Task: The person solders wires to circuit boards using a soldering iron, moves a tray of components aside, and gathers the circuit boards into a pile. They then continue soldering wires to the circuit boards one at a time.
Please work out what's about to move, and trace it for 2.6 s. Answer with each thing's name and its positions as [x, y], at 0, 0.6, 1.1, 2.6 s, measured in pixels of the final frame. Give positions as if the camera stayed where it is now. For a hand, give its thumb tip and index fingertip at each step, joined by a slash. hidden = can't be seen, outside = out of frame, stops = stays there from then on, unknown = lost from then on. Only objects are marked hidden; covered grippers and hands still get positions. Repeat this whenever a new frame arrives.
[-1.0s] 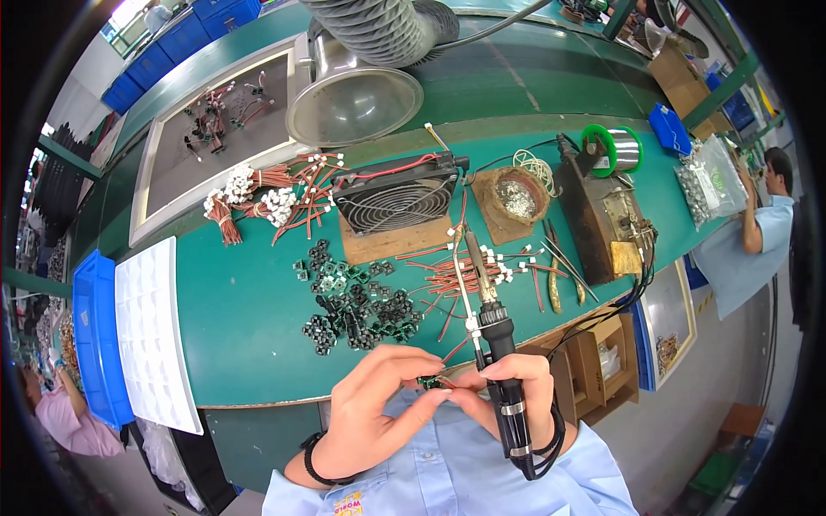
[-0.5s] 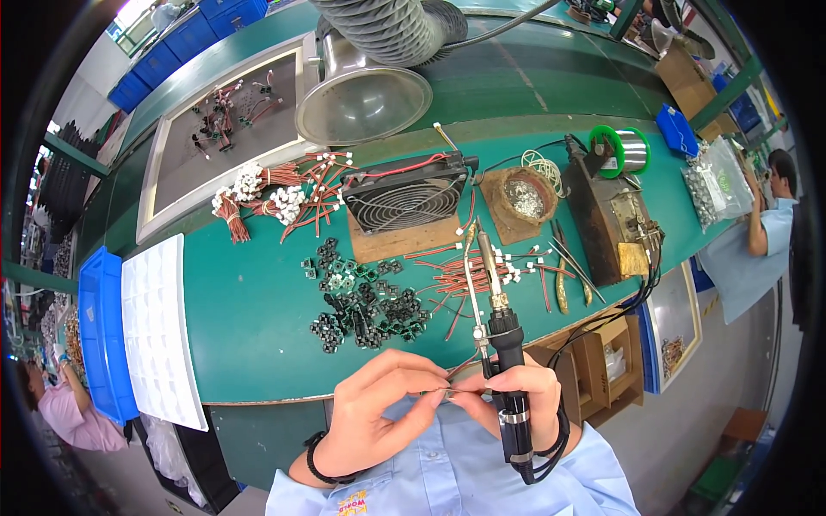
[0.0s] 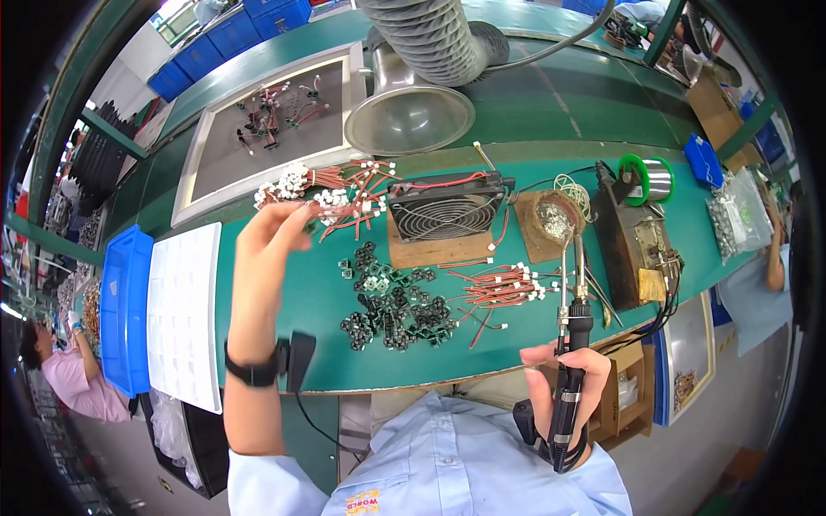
black soldering iron: [574, 338] [519, 322] [525, 310] [529, 348]
small green circuit board with red wire: [311, 224] [318, 322] [395, 358] [475, 378]
left hand: [307, 220]/[309, 223] [316, 327]/[311, 311] [389, 365]/[389, 355] [460, 389]/[467, 375]
right hand: [524, 373]/[563, 357] [506, 345]/[509, 338] [484, 343]/[500, 323] [484, 394]/[512, 385]

